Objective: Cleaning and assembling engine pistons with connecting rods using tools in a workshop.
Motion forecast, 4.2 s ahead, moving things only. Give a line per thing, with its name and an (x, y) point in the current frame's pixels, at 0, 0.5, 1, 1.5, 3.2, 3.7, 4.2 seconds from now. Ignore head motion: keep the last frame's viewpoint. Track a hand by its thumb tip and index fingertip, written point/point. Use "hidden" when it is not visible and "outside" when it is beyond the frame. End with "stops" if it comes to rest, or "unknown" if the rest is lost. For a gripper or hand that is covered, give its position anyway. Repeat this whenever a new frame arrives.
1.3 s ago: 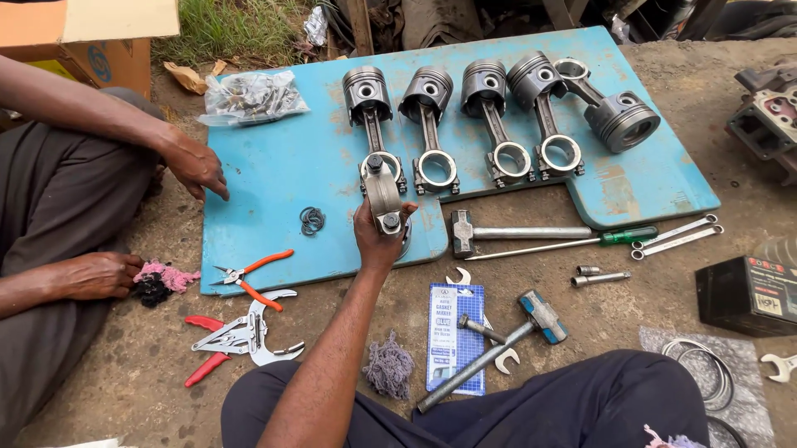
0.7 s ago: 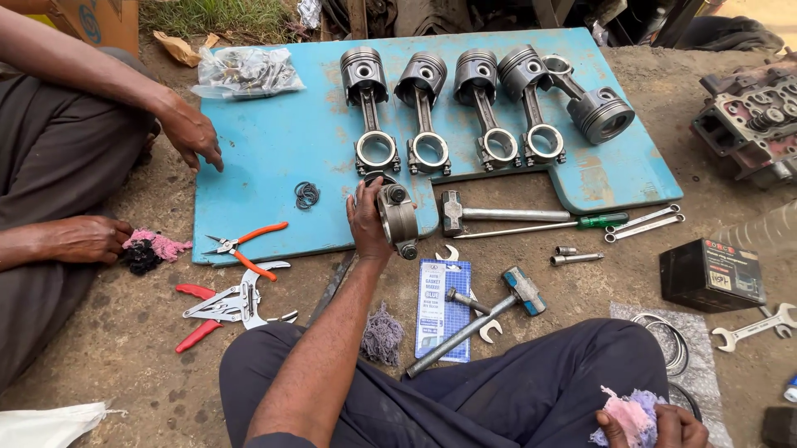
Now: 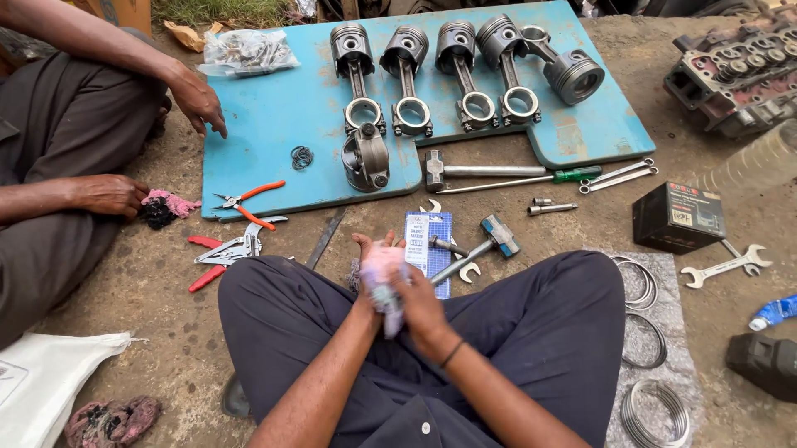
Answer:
pink and lavender rag: (385, 280) (434, 238) (408, 261) (237, 352) hidden hidden (267, 394)
blue gasket maker card: (428, 251) (428, 251) (428, 251) (428, 251) (428, 251) (428, 251) (402, 260)
short steel socket tool: (450, 246) (450, 246) (450, 246) (450, 246) (418, 231) (419, 229) (411, 235)
left hand: (353, 239)/(390, 234) (368, 243)/(450, 243) (418, 257)/(404, 244) (243, 339)/(232, 324) unknown
right hand: (393, 271)/(384, 265) (440, 237)/(434, 230) (447, 251)/(415, 251) (621, 286)/(603, 282) (418, 239)/(438, 224) (426, 236)/(435, 224) (410, 242)/(417, 232)

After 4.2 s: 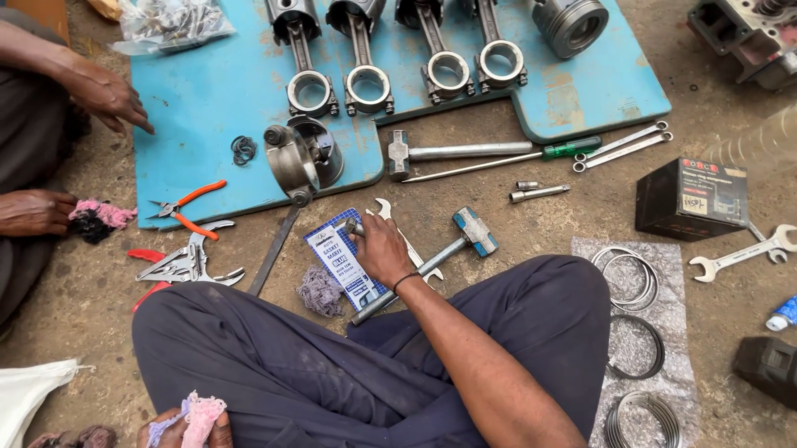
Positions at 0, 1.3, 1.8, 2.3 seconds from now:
pink and lavender rag: (193, 419) (221, 437) hidden hidden
blue gasket maker card: (344, 260) (144, 382) stops
short steel socket tool: (356, 229) (316, 241) (400, 227) hidden
open-end wrench: (408, 245) (408, 245) (396, 235) (571, 163)
left hand: (221, 407)/(199, 411) (247, 429)/(220, 420) unknown
right hand: (356, 237)/(364, 224) (301, 250)/(312, 247) (403, 245)/(408, 228) (580, 145)/(587, 144)

